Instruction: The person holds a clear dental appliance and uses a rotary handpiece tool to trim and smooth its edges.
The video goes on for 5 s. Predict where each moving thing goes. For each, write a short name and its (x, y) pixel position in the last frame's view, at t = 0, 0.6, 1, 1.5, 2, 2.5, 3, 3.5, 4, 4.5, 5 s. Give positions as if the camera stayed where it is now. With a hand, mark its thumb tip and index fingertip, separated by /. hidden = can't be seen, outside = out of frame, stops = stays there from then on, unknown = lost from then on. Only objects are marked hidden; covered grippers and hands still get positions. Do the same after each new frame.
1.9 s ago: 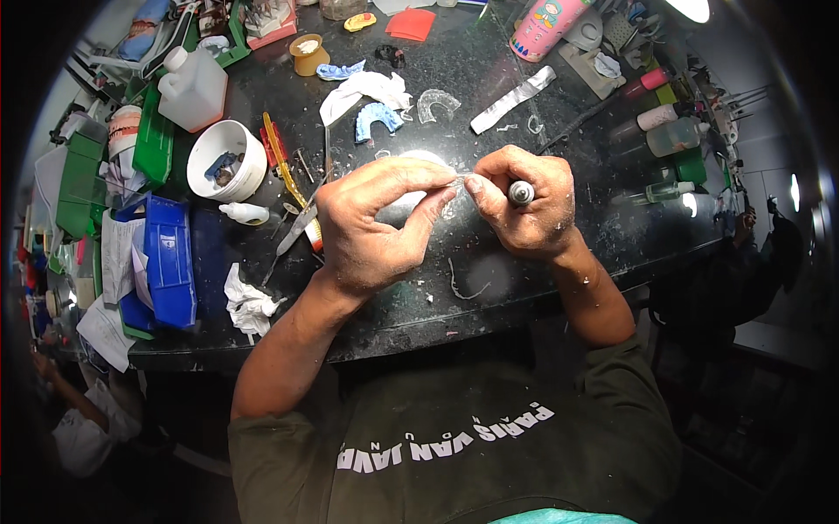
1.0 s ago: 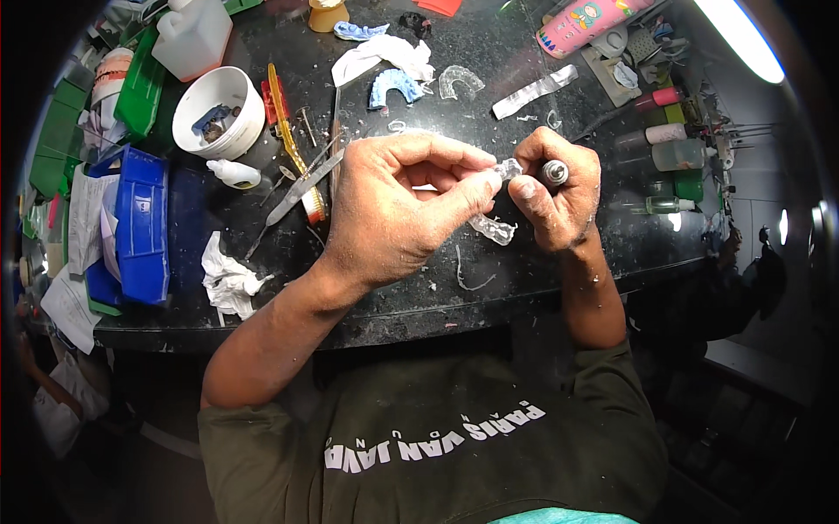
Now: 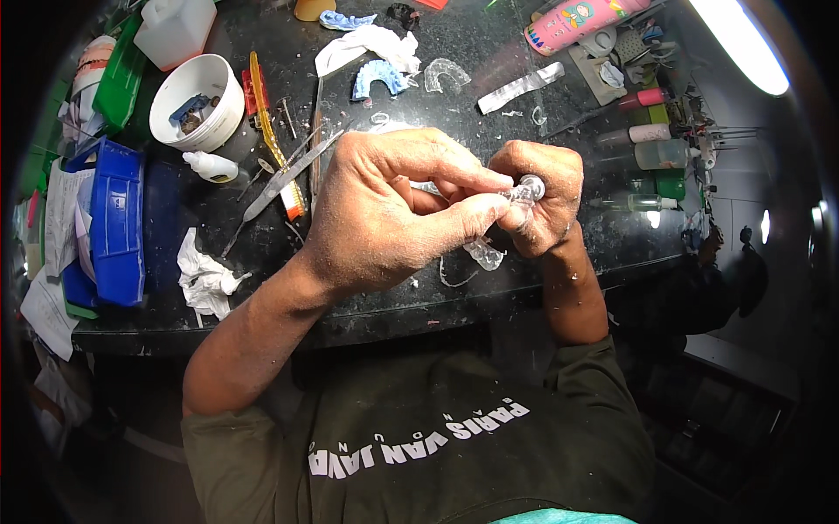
clear dental aligner: (485, 238) (486, 234) (482, 240) (491, 235) (494, 229) (497, 230) (499, 229) (496, 234) (496, 233) (483, 208) (485, 204)
rotary handpiece tool: (531, 189) (535, 192) (531, 195) (534, 191) (534, 189) (534, 186) (532, 191) (533, 186) (533, 190) (559, 196) (567, 158)
left hand: (484, 209)/(500, 188) (485, 205)/(502, 188) (485, 207)/(492, 195) (495, 204)/(503, 198) (493, 202)/(505, 197) (495, 204)/(504, 200) (495, 201)/(504, 198) (495, 208)/(504, 204) (498, 204)/(507, 201) (471, 181)/(479, 157) (476, 183)/(482, 171)
right hand: (483, 219)/(505, 188) (485, 216)/(514, 184) (486, 236)/(509, 186) (484, 229)/(510, 188) (483, 228)/(507, 183) (498, 224)/(506, 179) (493, 227)/(507, 185) (493, 246)/(507, 181) (487, 231)/(509, 186) (490, 179)/(506, 167) (526, 152)/(530, 154)

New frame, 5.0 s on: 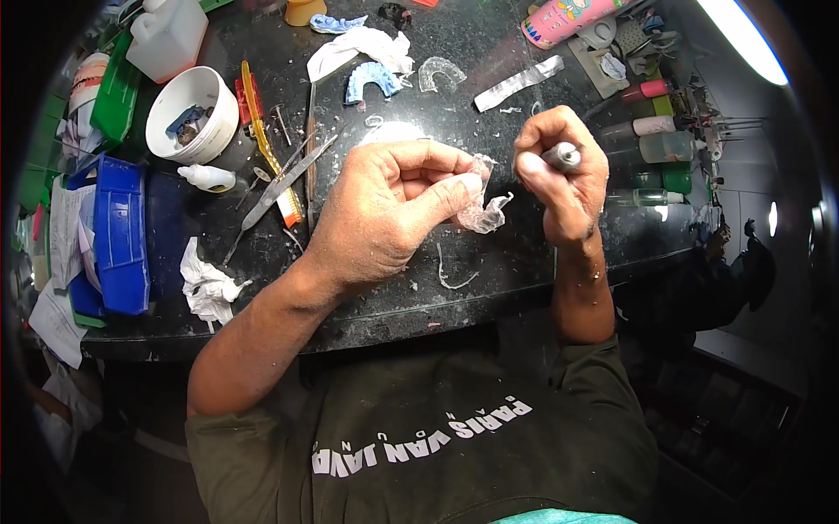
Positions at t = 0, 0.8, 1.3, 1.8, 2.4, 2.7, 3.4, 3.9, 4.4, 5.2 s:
clear dental aligner: (480, 207) (509, 240) (490, 249) (486, 250) (489, 248) (489, 248) (492, 246) (493, 244) (495, 205) (502, 221)
rotary handpiece tool: (565, 156) (527, 176) (518, 178) (518, 189) (524, 192) (524, 191) (524, 190) (526, 195) (525, 174) (506, 178)
left hand: (469, 186)/(476, 172) (492, 228)/(501, 189) (479, 227)/(477, 201) (480, 225)/(480, 205) (480, 229)/(487, 207) (481, 229)/(488, 206) (489, 220)/(494, 204) (489, 219)/(494, 204) (476, 198)/(481, 146) (471, 212)/(482, 161)
right hand: (522, 151)/(526, 152) (492, 242)/(508, 182) (489, 237)/(508, 186) (482, 240)/(508, 196) (487, 245)/(511, 194) (488, 248)/(512, 196) (489, 226)/(512, 193) (490, 216)/(512, 197) (505, 269)/(507, 182) (484, 290)/(496, 181)

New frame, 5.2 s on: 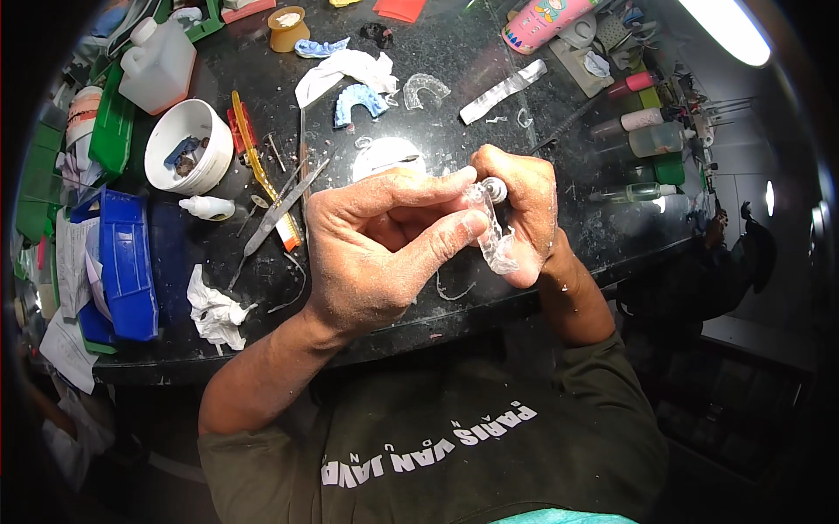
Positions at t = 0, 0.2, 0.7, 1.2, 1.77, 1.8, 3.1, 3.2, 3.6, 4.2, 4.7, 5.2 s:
right hand: (478, 301)/(486, 193) (479, 293)/(489, 194) (490, 287)/(480, 196) (495, 288)/(472, 196) (499, 276)/(494, 193) (500, 277)/(495, 192) (501, 270)/(476, 199) (502, 269)/(473, 199) (500, 266)/(477, 203) (500, 264)/(490, 197) (498, 265)/(472, 201) (493, 273)/(491, 198)

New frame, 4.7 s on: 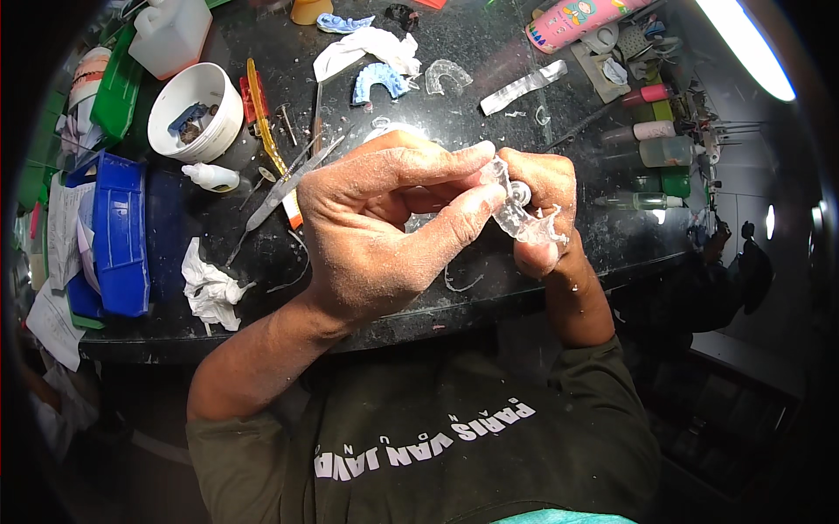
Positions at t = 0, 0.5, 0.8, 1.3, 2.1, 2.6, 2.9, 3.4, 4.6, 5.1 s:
clear dental aligner: (516, 217) (517, 220) (519, 224) (520, 220) (517, 216) (515, 214) (514, 211) (509, 210) (495, 177) (512, 195)
rotary handpiece tool: (519, 194) (521, 184) (521, 178) (521, 190) (524, 197) (518, 183) (519, 192) (520, 196) (527, 172) (522, 182)
right hand: (521, 257)/(491, 191) (514, 265)/(509, 190) (522, 261)/(511, 186) (514, 245)/(504, 192) (528, 253)/(502, 199) (517, 255)/(503, 188) (522, 257)/(494, 191) (509, 254)/(499, 197) (502, 251)/(506, 174) (503, 246)/(506, 187)

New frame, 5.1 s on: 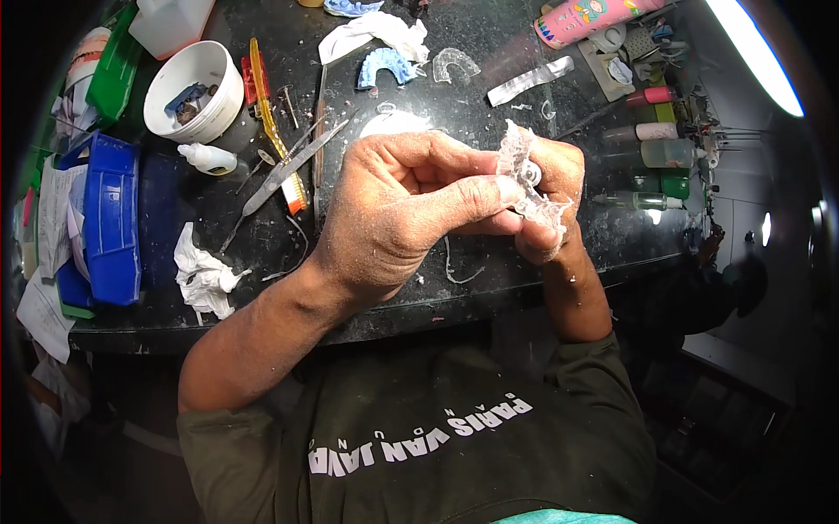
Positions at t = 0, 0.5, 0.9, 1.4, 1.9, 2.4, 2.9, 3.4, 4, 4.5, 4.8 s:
left hand: (494, 189)/(505, 170) (493, 188)/(502, 168) (498, 191)/(501, 169) (499, 192)/(500, 172) (495, 189)/(497, 168) (497, 189)/(496, 168) (497, 189)/(499, 167) (494, 185)/(497, 164) (485, 177)/(490, 156) stops
right hand: (512, 238)/(512, 179) (510, 233)/(512, 183) (555, 268)/(518, 178) (522, 236)/(510, 183) (541, 242)/(503, 185) (543, 244)/(505, 174) (545, 232)/(511, 184) (550, 237)/(510, 186) (535, 242)/(513, 183) (521, 265)/(507, 187) (512, 251)/(516, 195)

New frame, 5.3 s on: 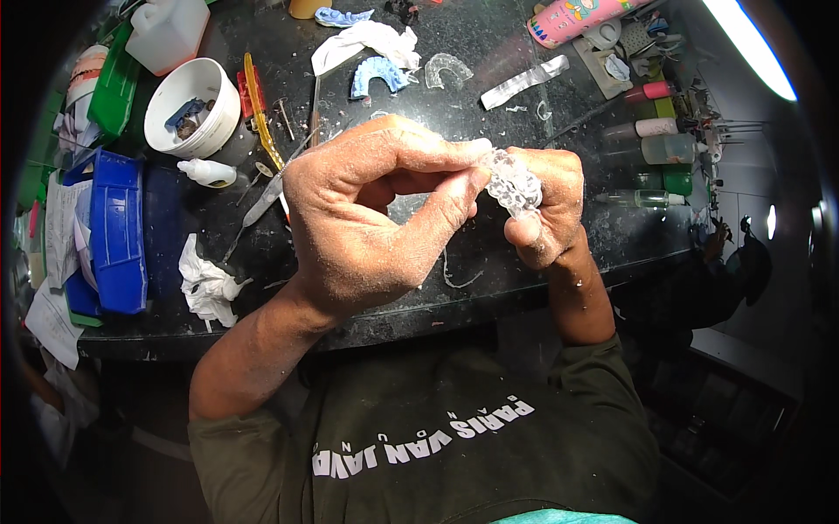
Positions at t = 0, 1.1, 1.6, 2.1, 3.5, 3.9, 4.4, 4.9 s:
left hand: (463, 181)/(472, 162) (485, 192)/(488, 146) (483, 190)/(491, 152) (480, 192)/(492, 155) (485, 196)/(489, 157) (489, 201)/(499, 159) (485, 203)/(490, 161) (488, 203)/(488, 161)
right hand: (495, 244)/(515, 199) (478, 232)/(508, 188) (475, 219)/(511, 191) (475, 225)/(500, 192) (479, 221)/(520, 198) (480, 237)/(493, 188) (479, 231)/(514, 201) (482, 235)/(510, 194)

